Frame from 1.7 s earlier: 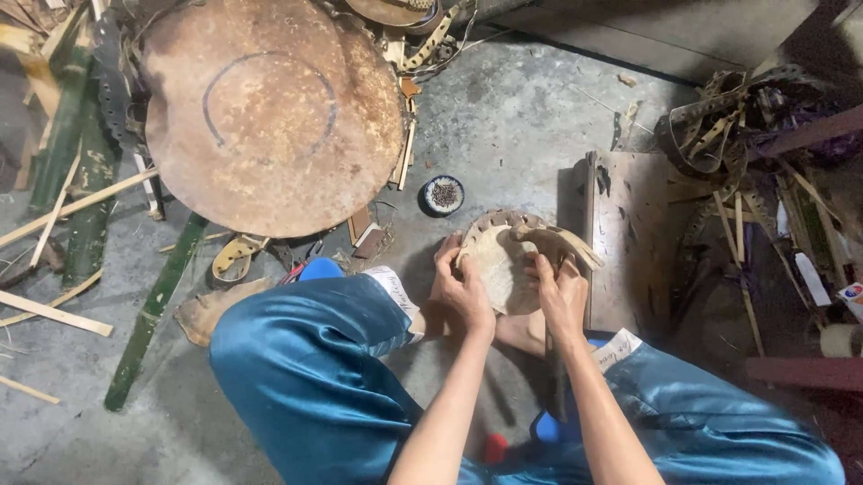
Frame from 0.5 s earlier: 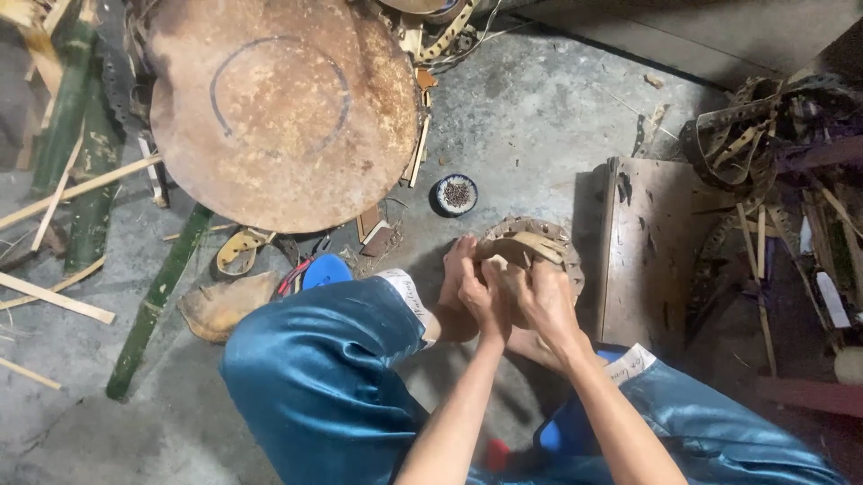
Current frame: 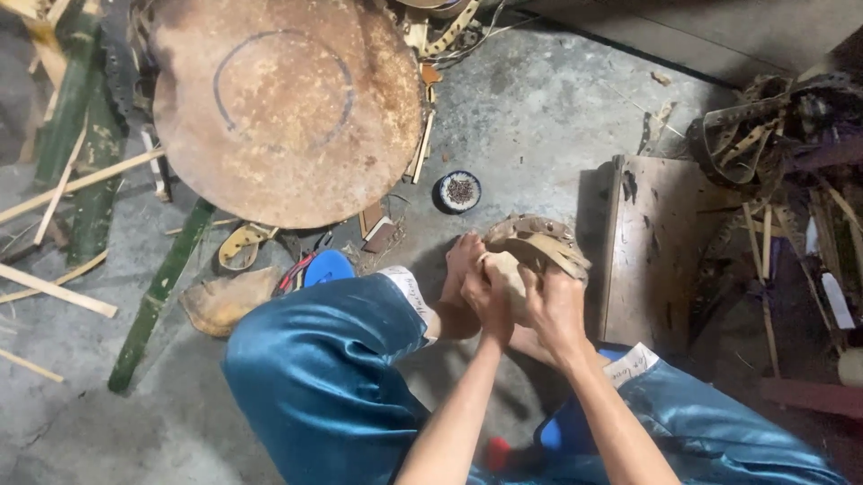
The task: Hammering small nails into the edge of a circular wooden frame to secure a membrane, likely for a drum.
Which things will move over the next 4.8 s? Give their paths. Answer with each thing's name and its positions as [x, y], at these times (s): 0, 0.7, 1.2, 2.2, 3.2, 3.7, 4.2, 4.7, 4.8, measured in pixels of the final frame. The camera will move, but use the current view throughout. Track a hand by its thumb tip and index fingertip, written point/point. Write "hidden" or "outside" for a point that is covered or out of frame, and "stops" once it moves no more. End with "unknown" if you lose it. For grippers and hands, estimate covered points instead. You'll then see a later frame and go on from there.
claw hammer with black grip: [545, 260] [541, 255] [567, 259] [538, 256] [562, 257] [555, 267] [524, 263] [537, 253] [558, 252]
right hand: [522, 253]/[529, 272] [516, 266]/[529, 281] [517, 262]/[531, 281] [513, 267]/[527, 283] [530, 257]/[543, 278] [540, 276]/[547, 291] [506, 268]/[521, 284] [516, 268]/[531, 283] [524, 250]/[540, 259]

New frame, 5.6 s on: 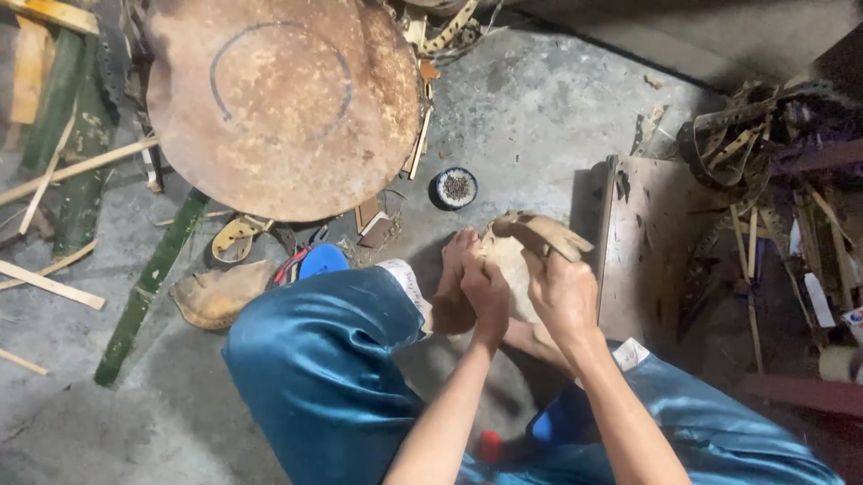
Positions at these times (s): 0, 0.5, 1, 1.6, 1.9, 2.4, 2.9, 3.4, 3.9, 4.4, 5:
claw hammer with black grip: [550, 245] [540, 245] [528, 243] [650, 331] [647, 327] [631, 287] [652, 287] stops
left hand: [480, 252]/[480, 248] [485, 249]/[484, 244] [486, 249]/[476, 244] [482, 264]/[461, 242] [460, 264]/[449, 249] [464, 270]/[462, 253] [489, 284]/[472, 264] [492, 287]/[477, 266] [496, 283]/[479, 263] [518, 304]/[485, 278] [520, 304]/[486, 278]
right hand: [529, 251]/[544, 274] [521, 258]/[528, 274] [505, 265]/[518, 273] [676, 266]/[671, 277] [682, 282]/[675, 283] [676, 256]/[671, 265] [632, 258]/[624, 258] [574, 274]/[578, 259] stops

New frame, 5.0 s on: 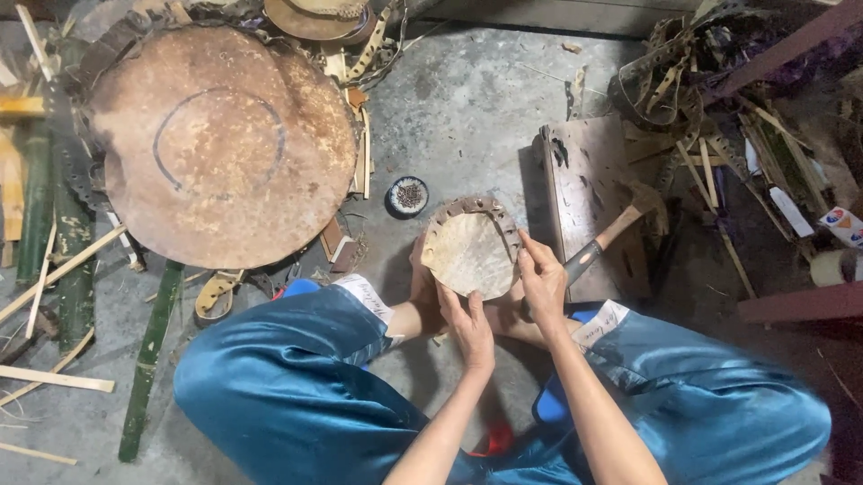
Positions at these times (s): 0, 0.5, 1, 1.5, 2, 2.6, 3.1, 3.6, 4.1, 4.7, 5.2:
left hand: [475, 291]/[439, 275] [393, 284]/[403, 268] [415, 257]/[413, 250] [422, 254]/[421, 251] [426, 260]/[424, 254] [460, 331]/[440, 317] [423, 301]/[419, 300] [426, 256]/[422, 249] [432, 255]/[423, 246] [483, 245]/[498, 208] [485, 247]/[501, 213]
right hand: [523, 251]/[522, 230] [523, 254]/[521, 229] [521, 251]/[519, 229] [518, 249]/[519, 228] [525, 251]/[523, 230] [862, 339]/outside outside [544, 256]/[551, 230] [519, 257]/[525, 234] [518, 257]/[525, 233] [593, 236]/[592, 225]

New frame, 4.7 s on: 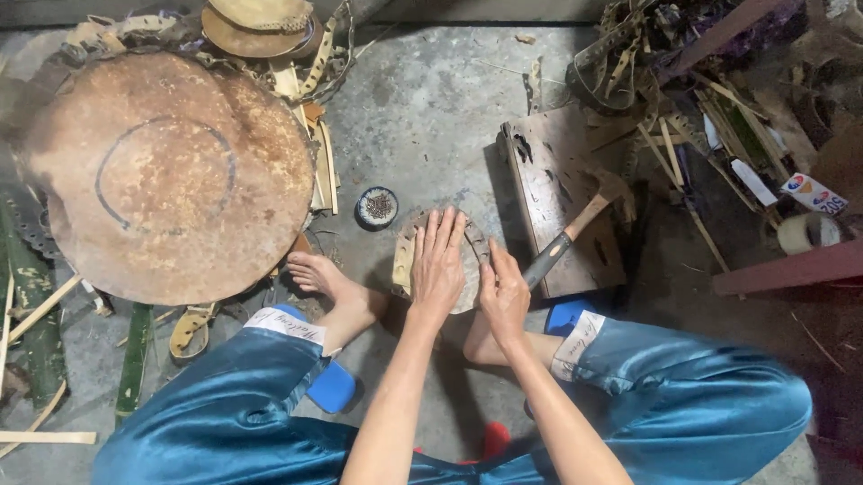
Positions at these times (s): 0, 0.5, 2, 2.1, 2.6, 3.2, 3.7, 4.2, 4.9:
left hand: [451, 254]/[461, 216] [455, 255]/[466, 220] [458, 255]/[466, 219] [459, 252]/[462, 223] [475, 251]/[466, 221] [454, 253]/[464, 221] [465, 268]/[482, 252] stops
right hand: [486, 263]/[491, 238] [559, 233]/[558, 222] [525, 216]/[525, 222] [524, 239]/[524, 242] [497, 270]/[499, 269] [492, 277]/[494, 280] [503, 270]/[504, 271] [507, 252]/[504, 251] [501, 256]/[499, 257]

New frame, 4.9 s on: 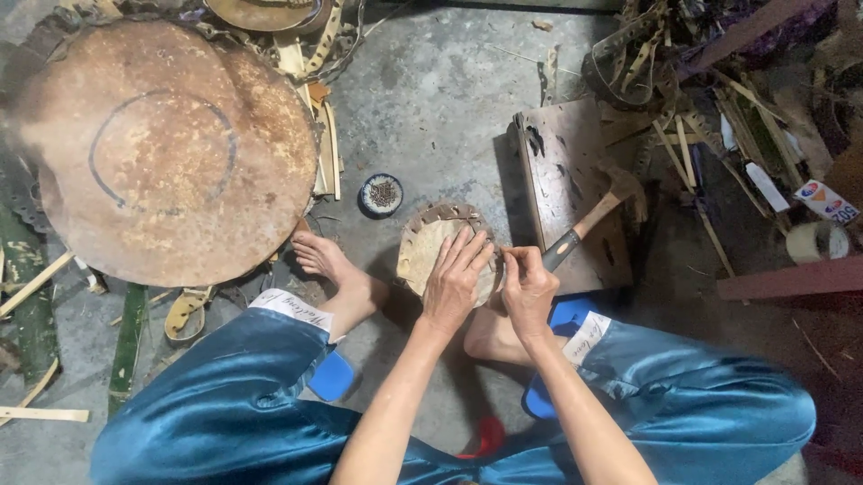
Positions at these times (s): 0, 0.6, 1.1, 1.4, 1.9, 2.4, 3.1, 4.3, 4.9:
claw hammer with black grip: [577, 232] [577, 232] [577, 232] [577, 232] [577, 232] [577, 232] [596, 238] [548, 253] [544, 258]
left hand: [473, 269]/[491, 247] [482, 265]/[492, 247] [484, 265]/[493, 246] [490, 253]/[495, 251] stops
right hand: [509, 252]/[508, 253] [512, 243]/[509, 242] [503, 242]/[504, 242] [501, 241]/[503, 243] [503, 239]/[504, 243] [500, 241]/[499, 241] [589, 213]/[593, 216] [544, 250]/[555, 265] [535, 261]/[550, 280]

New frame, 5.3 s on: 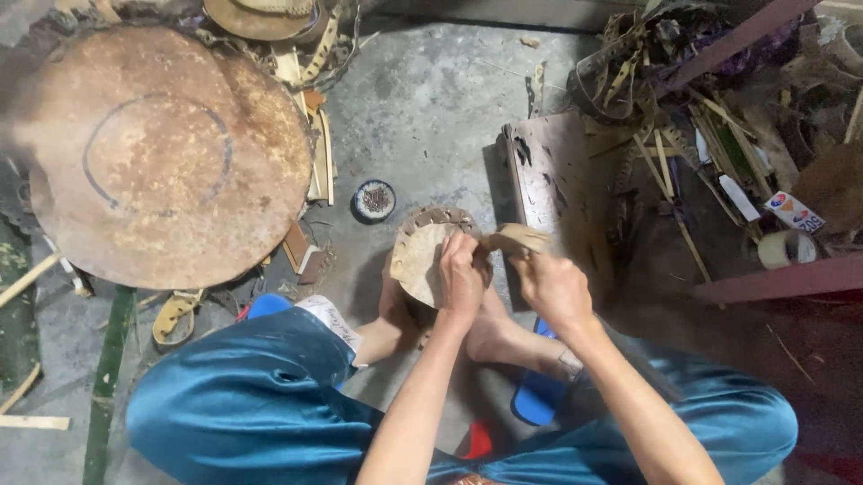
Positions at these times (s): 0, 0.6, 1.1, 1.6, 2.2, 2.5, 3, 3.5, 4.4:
claw hammer with black grip: [529, 252] [555, 248] [543, 255] [528, 255] [552, 255] [533, 260] [540, 254] [553, 249] [539, 248]
left hand: [483, 252]/[479, 258] [482, 251]/[479, 256] [482, 254]/[482, 257] [480, 250]/[482, 258] [480, 254]/[479, 259] [480, 254]/[483, 255] [477, 253]/[479, 260] [476, 257]/[480, 251] [478, 266]/[478, 236]
right hand: [522, 263]/[534, 273] [541, 243]/[550, 258] [530, 252]/[539, 271] [522, 266]/[537, 276] [538, 258]/[548, 274] [525, 268]/[536, 280] [530, 261]/[541, 276] [533, 242]/[540, 252] [526, 253]/[536, 268]

